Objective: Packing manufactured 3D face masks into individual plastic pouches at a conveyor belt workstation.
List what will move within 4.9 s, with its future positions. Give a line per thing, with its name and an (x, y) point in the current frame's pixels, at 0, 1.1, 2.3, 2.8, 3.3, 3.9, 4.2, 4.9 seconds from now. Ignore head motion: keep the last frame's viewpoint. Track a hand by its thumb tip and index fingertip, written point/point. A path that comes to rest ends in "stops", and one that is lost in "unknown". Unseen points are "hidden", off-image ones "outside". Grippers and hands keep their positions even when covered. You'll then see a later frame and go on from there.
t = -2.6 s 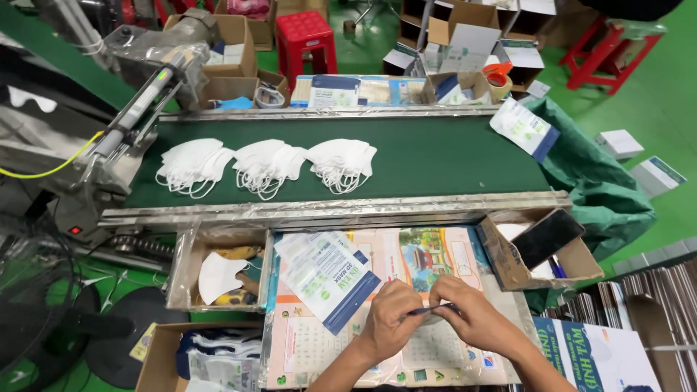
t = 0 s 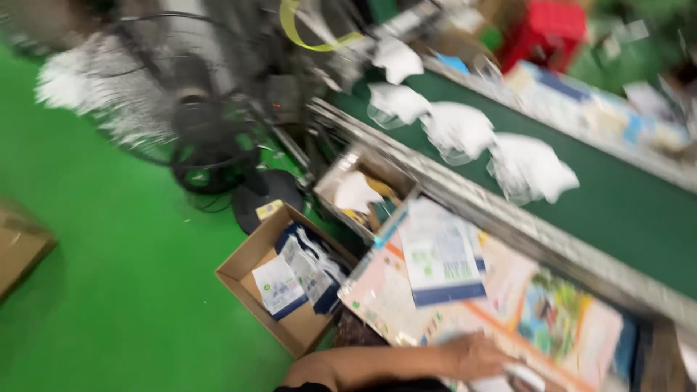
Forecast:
white and navy plastic mask pouch: (441, 259) (543, 279) (540, 229) hidden hidden outside stops
white and navy plastic mask pouch: hidden (450, 263) (450, 263) (450, 263) (450, 263) (450, 263) (480, 287) (534, 269)
stack of white face masks: (514, 378) (501, 358) hidden hidden hidden hidden hidden hidden
stack of white face masks: (530, 167) (530, 167) (530, 167) (530, 167) (530, 167) (530, 167) (530, 167) (572, 308)
left hand: (494, 358)/(505, 354) (493, 328)/(488, 327) (497, 298)/(499, 289) unknown

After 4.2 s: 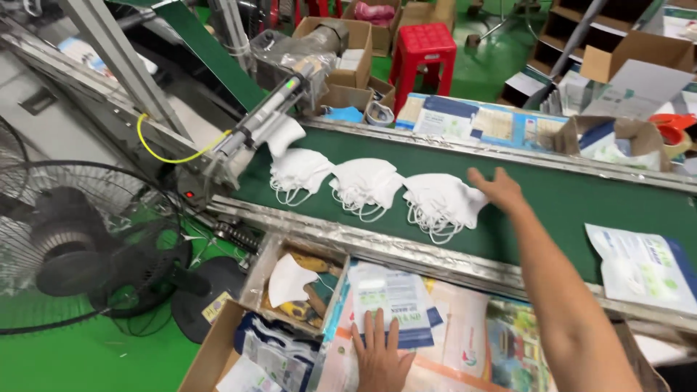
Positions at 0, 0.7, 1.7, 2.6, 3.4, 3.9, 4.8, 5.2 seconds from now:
white and navy plastic mask pouch: (394, 308) (384, 296) (384, 296) (449, 334) (446, 329) (491, 370) outside (564, 183)
stack of white face masks: (443, 201) (445, 311) (495, 380) (462, 364) hidden hidden hidden hidden
left hand: (414, 357)/(395, 322) (423, 313)/(431, 286) (410, 334)/(410, 329) (433, 338)/(429, 345) (432, 330)/(421, 308) (461, 375)/(447, 337) (416, 338)/(415, 337) (362, 300)/(358, 282)
right hand: (471, 176)/(500, 170) (462, 305)/(457, 288) (496, 379)/(486, 364) (472, 341)/(472, 329) (439, 326)/(433, 307) (476, 341)/(456, 323) (466, 333)/(468, 326) (602, 198)/(622, 174)

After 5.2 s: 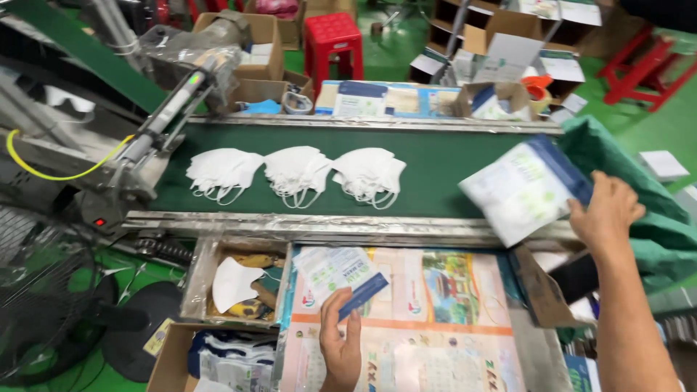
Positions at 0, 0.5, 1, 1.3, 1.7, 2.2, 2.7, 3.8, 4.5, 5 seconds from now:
white and navy plastic mask pouch: (525, 189) (552, 126) (552, 126) (552, 126) (552, 126) (552, 126) (552, 126) hidden hidden hidden
white and navy plastic mask pouch: (344, 279) (344, 279) (344, 279) (344, 279) (344, 279) (344, 279) (351, 294) (392, 314) (463, 319) outside
stack of white face masks: (370, 174) (371, 175) (375, 239) (415, 304) (429, 325) (500, 349) (416, 326) outside hidden hidden
left hand: (354, 311)/(349, 294) (326, 327)/(318, 313) (356, 302)/(332, 275) (395, 318)/(395, 291) (417, 339)/(406, 305) (409, 297)/(409, 296) (358, 313)/(357, 313) (407, 366)/(407, 331) (442, 338)/(435, 319) (487, 371)/(481, 352)
right hand: (554, 201)/(567, 180) (377, 175)/(405, 154) (391, 237)/(385, 229) (429, 309)/(430, 280) (435, 330)/(427, 313) (480, 327)/(469, 308) (422, 307)/(418, 293) (466, 373)/(482, 352) (448, 358)/(435, 329) (499, 384)/(491, 365)

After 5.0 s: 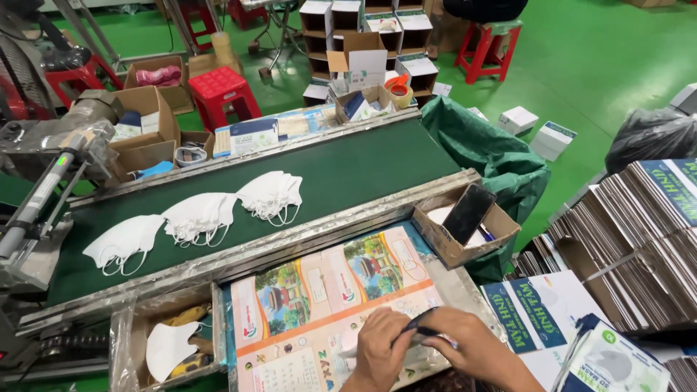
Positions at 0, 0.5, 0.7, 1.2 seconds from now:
white and navy plastic mask pouch: (403, 332) (398, 381) (405, 380) (432, 338)
left hand: (416, 334)/(405, 320) (416, 355)/(413, 352) (416, 357)/(414, 354) (387, 312)/(382, 303)
right hand: (435, 342)/(425, 328) (423, 360)/(426, 350) (436, 357)/(439, 350) (465, 327)/(461, 318)

